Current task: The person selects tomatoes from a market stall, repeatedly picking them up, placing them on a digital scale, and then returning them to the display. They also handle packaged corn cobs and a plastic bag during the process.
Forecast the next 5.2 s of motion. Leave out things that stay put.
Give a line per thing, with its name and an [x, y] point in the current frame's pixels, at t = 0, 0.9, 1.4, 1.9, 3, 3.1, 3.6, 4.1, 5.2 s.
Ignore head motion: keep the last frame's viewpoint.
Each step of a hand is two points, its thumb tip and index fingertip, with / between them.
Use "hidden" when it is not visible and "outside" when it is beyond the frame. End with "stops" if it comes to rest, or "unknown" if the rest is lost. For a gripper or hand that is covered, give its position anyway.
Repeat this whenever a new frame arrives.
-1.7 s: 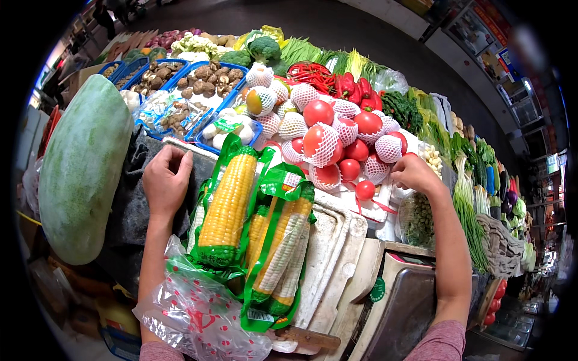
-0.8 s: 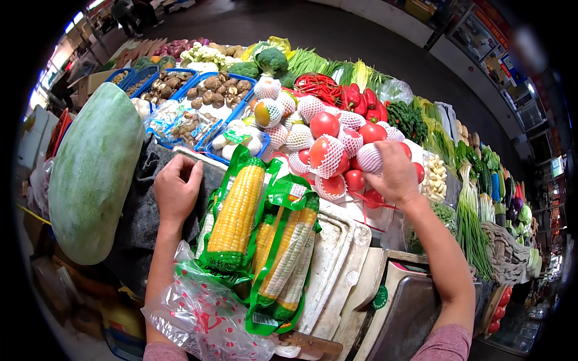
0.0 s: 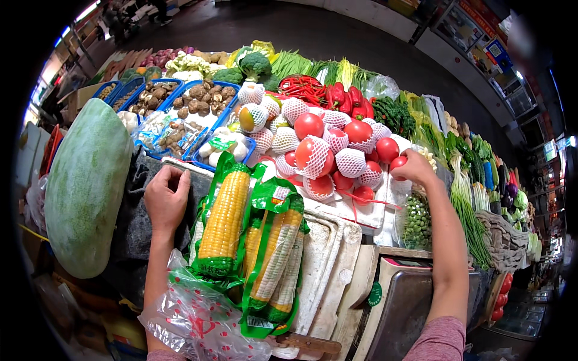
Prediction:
bare red tomato: [398, 165] [367, 122] [353, 139] stops
right hand: [396, 173]/[402, 159] [353, 129]/[366, 119] [389, 119]/[391, 118] [381, 153]/[392, 142] [388, 141]/[399, 142] [391, 139]/[403, 137] [369, 199]/[380, 190] [370, 185]/[385, 183] [371, 167]/[379, 161]

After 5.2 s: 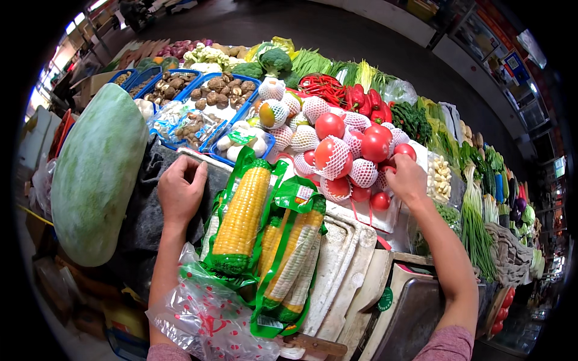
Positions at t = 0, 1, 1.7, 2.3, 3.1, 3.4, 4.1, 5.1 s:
bare red tomato: [375, 148] [394, 161] hidden hidden [397, 163] stops
large tomato half covered in foam net: [332, 158] [332, 158] [332, 158] [332, 158] [332, 158] [327, 155] [384, 142] [382, 149]
right hand: [388, 172]/[396, 166] [390, 168]/[403, 152] [376, 176]/[382, 160] [366, 172]/[370, 160] [341, 189]/[356, 181] [326, 173]/[327, 138] [381, 153]/[388, 120] [305, 167]/[323, 157]

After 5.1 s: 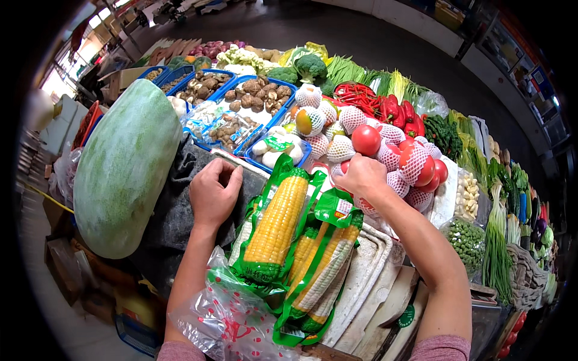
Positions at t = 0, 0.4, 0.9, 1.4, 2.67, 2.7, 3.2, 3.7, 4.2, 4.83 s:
tomato in foam net with red top showing: hidden hidden [368, 198] [364, 195] [350, 165] [351, 165] [403, 115] [370, 166] stops
left hand: [239, 169]/[231, 176] [238, 169]/[230, 175] [236, 169]/[228, 174] [236, 168]/[228, 175] [252, 165]/[242, 166] [251, 165]/[241, 166] [247, 165]/[239, 169] [242, 165]/[236, 169] stops
right hand: [339, 178]/[357, 168] [347, 184]/[359, 170] [374, 207]/[373, 191] [365, 208]/[366, 193] [386, 156]/[354, 129] [391, 155]/[357, 129] [401, 123]/[414, 97] [376, 176]/[371, 158] [427, 164]/[430, 166] [408, 226]/[414, 213]

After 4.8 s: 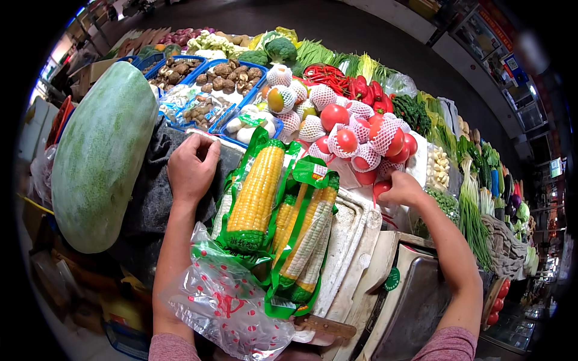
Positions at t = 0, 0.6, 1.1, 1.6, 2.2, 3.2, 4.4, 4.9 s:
small bare red tomato: [382, 190] [399, 187] [408, 180] [401, 176] [404, 169] [387, 187] stops
bare red tomato: [365, 176] [365, 176] [365, 176] [365, 176] [365, 176] [365, 176] [366, 179] [376, 182]
right hand: [382, 197]/[387, 185] [407, 202]/[392, 171] [413, 161]/[395, 177] [392, 184]/[392, 170] [385, 183]/[399, 162] [395, 183]/[396, 178] [361, 180]/[371, 172] [374, 173]/[377, 179]

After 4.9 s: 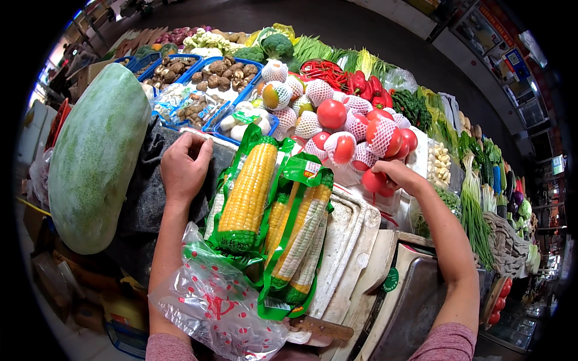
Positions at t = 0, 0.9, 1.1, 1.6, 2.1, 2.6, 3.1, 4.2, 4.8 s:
bare red tomato: [374, 180] [379, 193] [387, 183] [388, 176] [389, 172] [360, 143] [360, 130] [347, 145] [347, 145]
right hand: [372, 170]/[376, 176] [385, 209]/[375, 179] [400, 188]/[384, 168] [391, 147]/[373, 167] [387, 160]/[378, 165] [353, 155]/[359, 134] [353, 140]/[357, 124] [335, 145]/[329, 139] [320, 146]/[327, 141]

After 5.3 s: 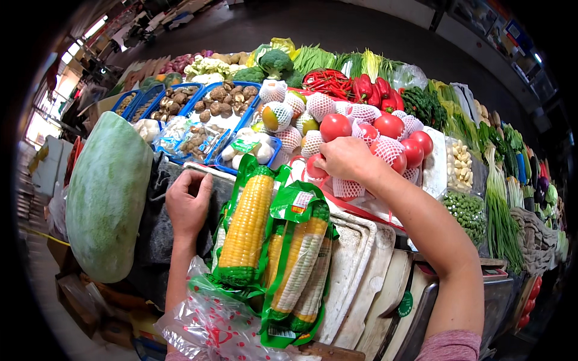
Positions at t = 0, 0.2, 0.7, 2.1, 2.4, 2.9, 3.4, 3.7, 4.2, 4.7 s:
large bare red tomato: [335, 127] [335, 127] [335, 127] [376, 83] [395, 118] [322, 125] [337, 120] [324, 112] [182, 180] [188, 187]
right hand: [319, 165]/[330, 161] [324, 165]/[330, 161] [368, 171]/[368, 161] [388, 57]/[370, 76] [399, 93]/[379, 104] [312, 134]/[323, 119] [343, 87]/[328, 112] [328, 75]/[312, 102] [309, 79]/[314, 78] [399, 117]/[399, 113]

